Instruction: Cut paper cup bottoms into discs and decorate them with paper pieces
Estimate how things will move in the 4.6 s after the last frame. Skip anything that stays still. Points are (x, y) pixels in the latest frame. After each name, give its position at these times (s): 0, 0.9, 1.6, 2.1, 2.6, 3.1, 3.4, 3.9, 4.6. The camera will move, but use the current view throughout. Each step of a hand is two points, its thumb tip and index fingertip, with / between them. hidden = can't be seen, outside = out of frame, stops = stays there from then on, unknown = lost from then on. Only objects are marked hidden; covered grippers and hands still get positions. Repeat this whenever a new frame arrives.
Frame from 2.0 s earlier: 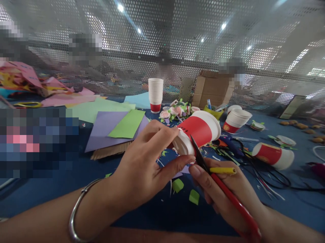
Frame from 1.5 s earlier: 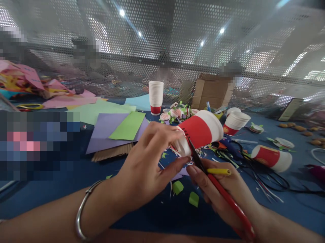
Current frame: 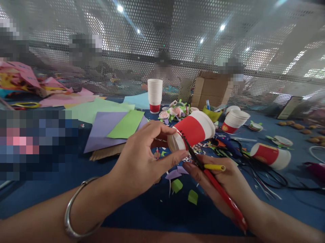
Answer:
red and yellow scissors: (206, 171) (216, 156) (220, 155) (223, 156) (207, 157) (210, 155) (210, 155) (211, 157) (211, 158)
red and white paper cup: (193, 130) (203, 173) stops
white paper cup bottom disc: hidden (173, 131) (179, 136) (176, 136) (181, 141) (185, 146) (186, 147) (184, 147) (188, 153)
left hand: (187, 155)/(177, 138) (167, 133)/(174, 117) (177, 146)/(177, 123) (181, 145)/(172, 125) (186, 156)/(176, 130) (191, 176)/(180, 137) (189, 166)/(180, 139) (186, 162)/(177, 139) (190, 166)/(182, 144)
right hand: (186, 164)/(187, 175) (192, 154)/(196, 157) (197, 184)/(202, 155) (208, 194)/(205, 155) (191, 160)/(198, 153) (201, 151)/(202, 151) (209, 149)/(207, 158) (211, 151)/(207, 156) (210, 153)/(207, 157)

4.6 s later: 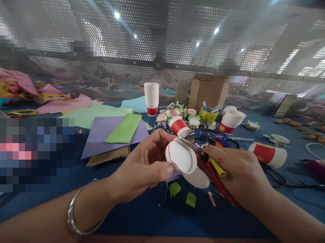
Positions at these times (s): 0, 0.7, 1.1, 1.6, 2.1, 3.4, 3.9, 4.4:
white paper cup bottom disc: (181, 156) (177, 154) (180, 157) (182, 165) (182, 166) (185, 160) (181, 160) (179, 157)
left hand: (182, 169)/(176, 148) (173, 160)/(171, 149) (173, 168)/(176, 148) (177, 173)/(180, 152) (174, 168)/(180, 149) (187, 173)/(185, 154) (179, 169)/(188, 154) (175, 164)/(179, 149)
right hand: (205, 155)/(203, 159) (206, 157)/(205, 158) (204, 155)/(206, 159) (213, 158)/(206, 161) (212, 160)/(206, 162) (211, 155)/(206, 160) (215, 158)/(205, 160) (215, 158)/(204, 158)

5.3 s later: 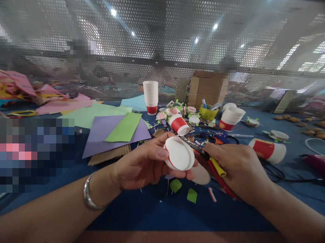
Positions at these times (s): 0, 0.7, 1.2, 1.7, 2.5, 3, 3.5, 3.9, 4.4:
red and yellow scissors: (208, 159) (207, 159) (215, 148) (212, 152) (220, 143) (216, 147) (234, 126) (237, 123) (232, 125)
red and white paper cup: (202, 173) (202, 173) (202, 173) (202, 173) (181, 145) (185, 150) (209, 128) (208, 138) (208, 138)
white paper cup bottom disc: (179, 153) (178, 154) (167, 145) (171, 149) hidden hidden (171, 150) stops
red and white paper cup: (179, 125) (179, 125) (179, 125) (179, 125) (179, 125) (179, 125) (179, 125) (180, 124) (187, 118)
left hand: (170, 153)/(181, 146) (170, 155)/(181, 148) (162, 142)/(168, 136) (179, 157)/(178, 145) (171, 138)/(171, 140) (178, 142)/(178, 141) (180, 141)/(178, 130) (178, 129)/(170, 115) (185, 131)/(182, 105)
right hand: (211, 154)/(205, 158) (202, 154)/(203, 158) (198, 145)/(212, 151) (194, 155)/(210, 158) (200, 140)/(211, 149) (197, 145)/(200, 143) (219, 123)/(228, 139) (224, 119)/(232, 129) (217, 122)/(224, 130)

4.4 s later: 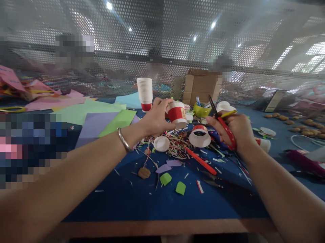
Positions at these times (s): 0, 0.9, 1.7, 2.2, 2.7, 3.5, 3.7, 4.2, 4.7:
red and yellow scissors: (221, 122) (199, 140) (202, 145) (192, 149) (190, 149) (192, 148) (191, 150) stops
red and white paper cup: (177, 115) (173, 125) (168, 118) (169, 114) (169, 114) (171, 111) (170, 113) (168, 118) (178, 123)
left hand: (177, 127)/(174, 102) (179, 141)/(169, 118) (163, 123)/(158, 125) (162, 125)/(153, 114) (163, 125)/(155, 115) (170, 134)/(156, 117) (168, 132)/(153, 116) (167, 136)/(156, 120) (177, 143)/(163, 125)
right hand: (207, 119)/(214, 126) (181, 144)/(191, 145) (212, 154)/(187, 144) (185, 160)/(182, 160) (177, 160)/(185, 160) (177, 154)/(182, 159) (174, 158)/(180, 159) (173, 158)/(178, 163) unknown

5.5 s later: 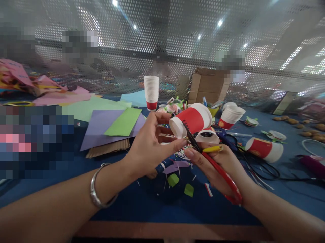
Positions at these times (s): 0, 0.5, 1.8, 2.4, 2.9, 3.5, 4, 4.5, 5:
red and yellow scissors: (204, 153) (202, 155) (202, 158) (202, 160) (202, 157) (202, 156) (203, 157) stops
left hand: (186, 140)/(172, 121) (188, 146)/(178, 129) (187, 142)/(178, 129) (182, 144)/(177, 126) (181, 124)/(176, 125) (178, 125)/(172, 122) (184, 133)/(174, 128) (184, 142)/(179, 126) (186, 135)/(173, 122)
right hand: (180, 151)/(182, 152) (180, 160)/(179, 155) (181, 160)/(179, 150) (183, 156)/(190, 165) (183, 152)/(185, 159) (182, 154)/(183, 155) (181, 157)/(178, 145) (181, 156)/(189, 163) (184, 153)/(181, 153)

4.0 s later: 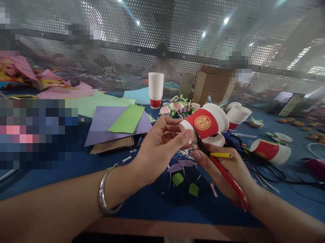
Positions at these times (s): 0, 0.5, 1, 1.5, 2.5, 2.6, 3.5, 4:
left hand: (194, 131)/(182, 126) (193, 141)/(188, 125) (195, 133)/(181, 120) (196, 146)/(188, 130) (194, 139)/(181, 126) (194, 143)/(184, 129) (197, 136)/(183, 125) (194, 148)/(187, 128)
right hand: (188, 157)/(184, 144) (189, 155)/(196, 163) (192, 153)/(188, 153) (189, 157)/(188, 154) (189, 155)/(188, 155) (187, 158)/(192, 162) (190, 155)/(187, 152) (190, 157)/(204, 173)

